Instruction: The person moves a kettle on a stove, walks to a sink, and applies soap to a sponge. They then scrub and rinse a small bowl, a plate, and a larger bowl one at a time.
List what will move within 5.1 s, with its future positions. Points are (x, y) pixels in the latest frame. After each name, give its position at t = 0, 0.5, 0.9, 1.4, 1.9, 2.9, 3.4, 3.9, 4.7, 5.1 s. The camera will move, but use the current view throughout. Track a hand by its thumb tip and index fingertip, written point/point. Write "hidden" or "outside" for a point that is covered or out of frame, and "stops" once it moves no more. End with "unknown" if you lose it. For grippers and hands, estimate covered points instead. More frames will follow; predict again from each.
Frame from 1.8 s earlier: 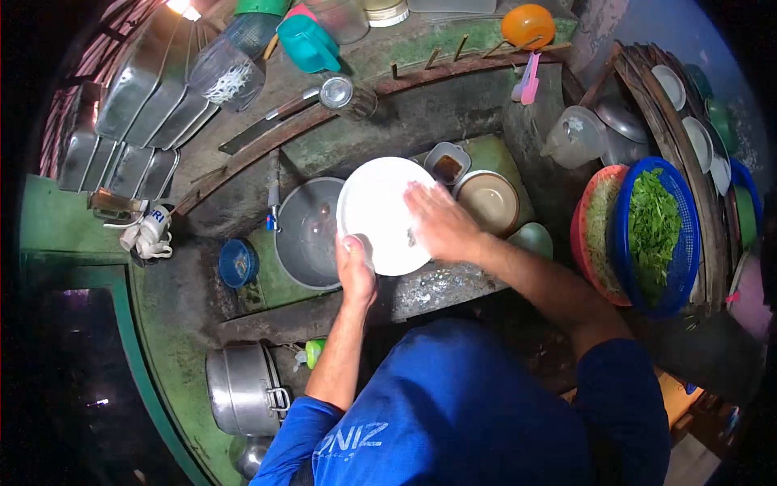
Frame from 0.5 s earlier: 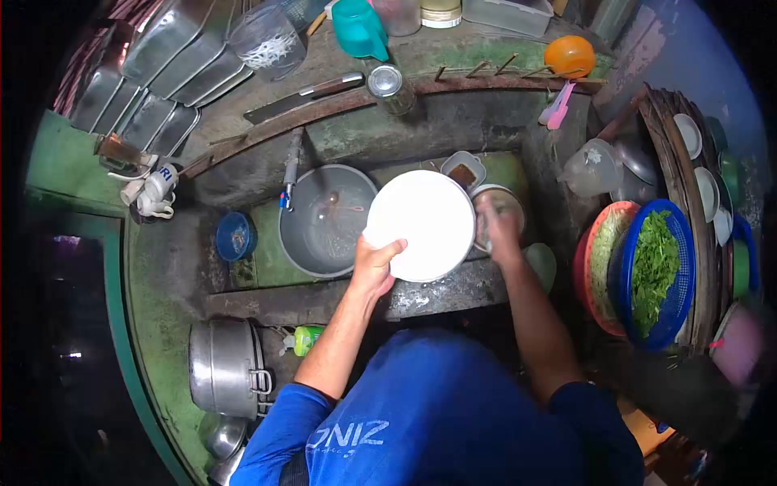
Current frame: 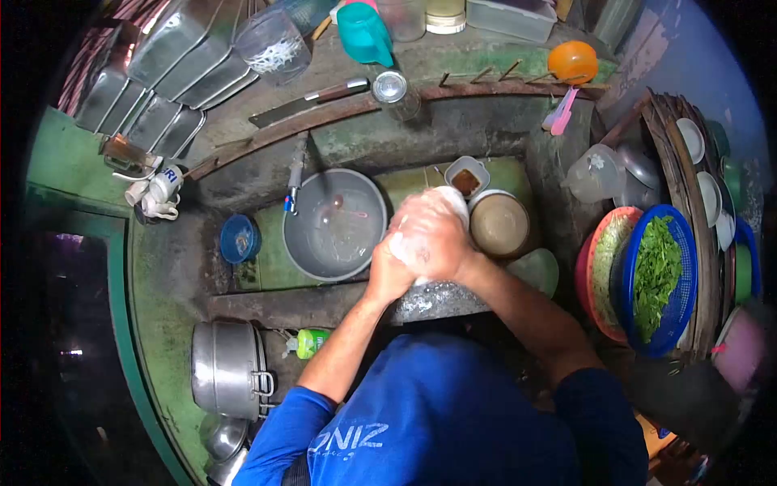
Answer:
white plate: (435, 226) (412, 219) (431, 225) (428, 237) (450, 259) (430, 273) (431, 294) (435, 294) stops
beige plate with brown rim: (500, 225) (500, 225) (500, 225) (500, 225) (500, 225) (500, 225) (497, 224) (493, 229) (482, 205) (422, 234)
left hand: (423, 250)/(415, 230) (409, 243)/(399, 214) (401, 260)/(417, 255) (402, 258)/(396, 230) (415, 264)/(415, 229) (403, 278)/(400, 266) (409, 302)/(401, 299) (412, 306)/(400, 311) (432, 229)/(424, 220) (401, 256)/(396, 234)
right hand: (405, 242)/(400, 228) (438, 230)/(427, 212) (482, 204)/(453, 195) (465, 245)/(465, 225) (409, 241)/(410, 203) (438, 241)/(437, 230) (516, 217)/(525, 213) (509, 215)/(515, 209) (510, 207)/(509, 196) (534, 254)/(535, 258)

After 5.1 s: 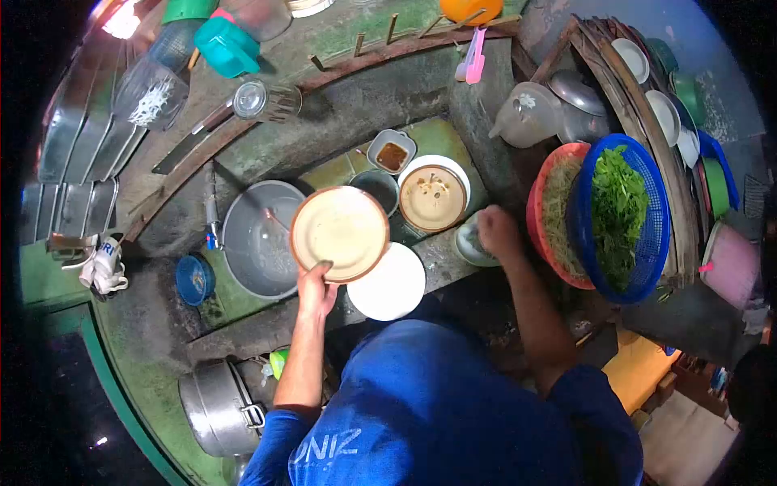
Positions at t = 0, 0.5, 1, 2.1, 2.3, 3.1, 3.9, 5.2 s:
beige plate with brown rim: (340, 234) (341, 233) (390, 234) (382, 233) (348, 225) (347, 225) (354, 233) (346, 236)
small gray-green sponge: (482, 238) (482, 235) (393, 213) (366, 198) (376, 218) (363, 226) (317, 223) (350, 202)
left hand: (329, 261)/(320, 238) (337, 261)/(312, 235) (340, 241)/(350, 226) (336, 246)/(334, 220) (307, 239)/(316, 217) (308, 241)/(312, 217) (306, 248)/(320, 215) (316, 259)/(297, 233)
right hand: (473, 219)/(477, 222) (477, 228)/(483, 221) (397, 212)/(395, 172) (365, 205)/(346, 176) (378, 219)/(363, 199) (363, 229)/(356, 189) (315, 220)/(316, 175) (345, 204)/(347, 188)

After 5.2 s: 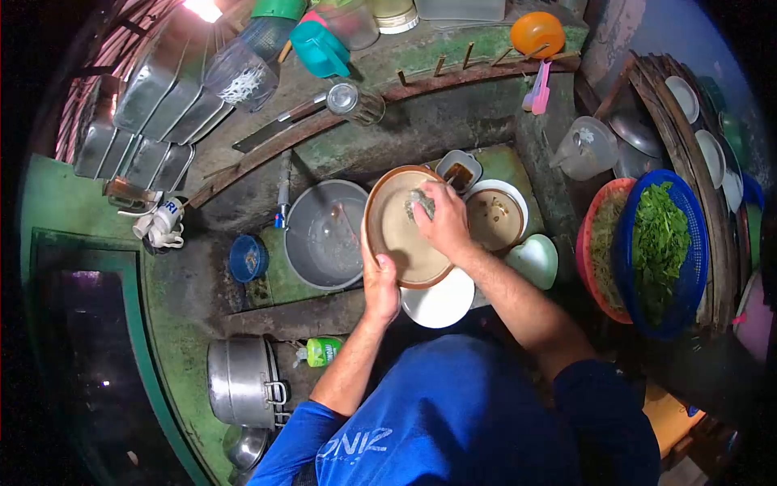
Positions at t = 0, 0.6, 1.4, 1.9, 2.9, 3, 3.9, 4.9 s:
beige plate with brown rim: (414, 227) (415, 227) (429, 207) (430, 219) (426, 218) (418, 213) (418, 221) (442, 235)
small gray-green sponge: (419, 204) (379, 241) hidden hidden (435, 211) (446, 220) hidden hidden
left hand: (381, 248)/(366, 224) (363, 243)/(378, 225) (428, 251)/(436, 219) (387, 225)/(395, 214) (379, 227)/(398, 217) (365, 222)/(391, 209) (370, 234)/(387, 219) (406, 266)/(400, 237)
right hand: (414, 205)/(418, 191) (384, 245)/(372, 219) (457, 170)/(422, 176) (471, 210)/(463, 207) (399, 259)/(386, 243) (416, 265)/(403, 249) (461, 181)/(459, 175) (477, 235)/(468, 214)

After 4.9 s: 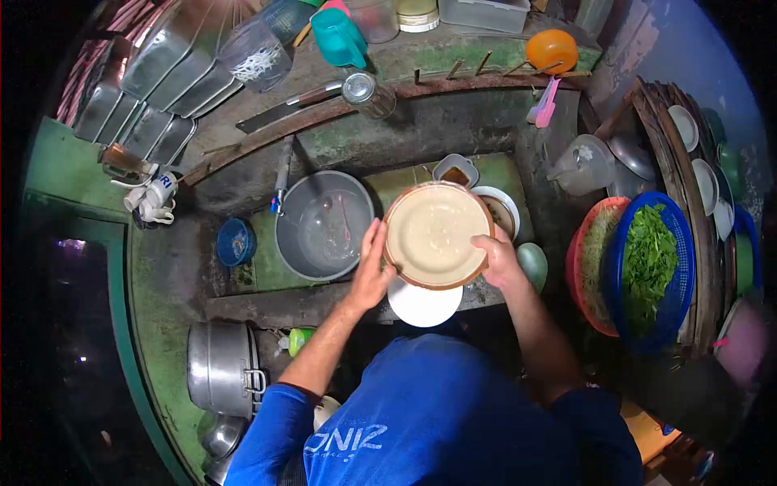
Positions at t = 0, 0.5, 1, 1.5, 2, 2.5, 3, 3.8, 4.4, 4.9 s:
beige plate with brown rim: (438, 234) (433, 237) (423, 258) (432, 270) (412, 286) (418, 290) stops
beige plate with brown rim: (489, 221) (489, 221) (489, 221) (489, 221) (489, 221) (480, 225) (481, 218) (292, 228) (274, 229) (266, 228)
left hand: (402, 261)/(398, 232) (388, 238)/(397, 224) (384, 260)/(394, 249) (390, 276)/(391, 257) (377, 291)/(382, 283) (382, 294)/(378, 289) (367, 291)/(361, 284) (294, 247)/(290, 237) (286, 246)/(287, 236) (280, 243)/(283, 232)
right hand: (474, 237)/(466, 216) (410, 261)/(411, 231) (430, 242)/(422, 213) (399, 284)/(386, 257) (509, 247)/(508, 240) (495, 215)/(505, 206) (498, 198)/(502, 198) (330, 213)/(333, 204) (294, 224)/(287, 214) (280, 230)/(271, 217)

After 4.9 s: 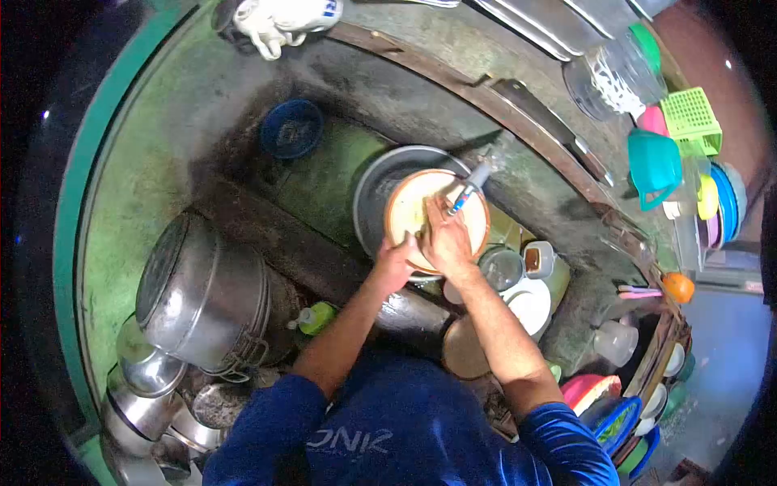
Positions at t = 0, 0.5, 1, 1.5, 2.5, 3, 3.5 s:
beige plate with brown rim: (437, 221) (360, 195) (382, 186) (469, 228) (524, 271) (538, 310) (568, 361)
small gray-green sponge: hidden hidden hidden hidden hidden (530, 369) (580, 350)
left hand: (412, 231)/(416, 214) (361, 220)/(359, 199) (357, 198)/(361, 191) (426, 216)/(447, 214) (500, 272)/(517, 255) (522, 319)/(524, 290) (555, 344)/(555, 333)
right hand: (431, 222)/(433, 198) (478, 277)/(473, 264) (507, 301)/(505, 291) (453, 251)/(461, 227) (548, 328)/(546, 324) (526, 370)/(529, 361) (567, 342)/(587, 327)

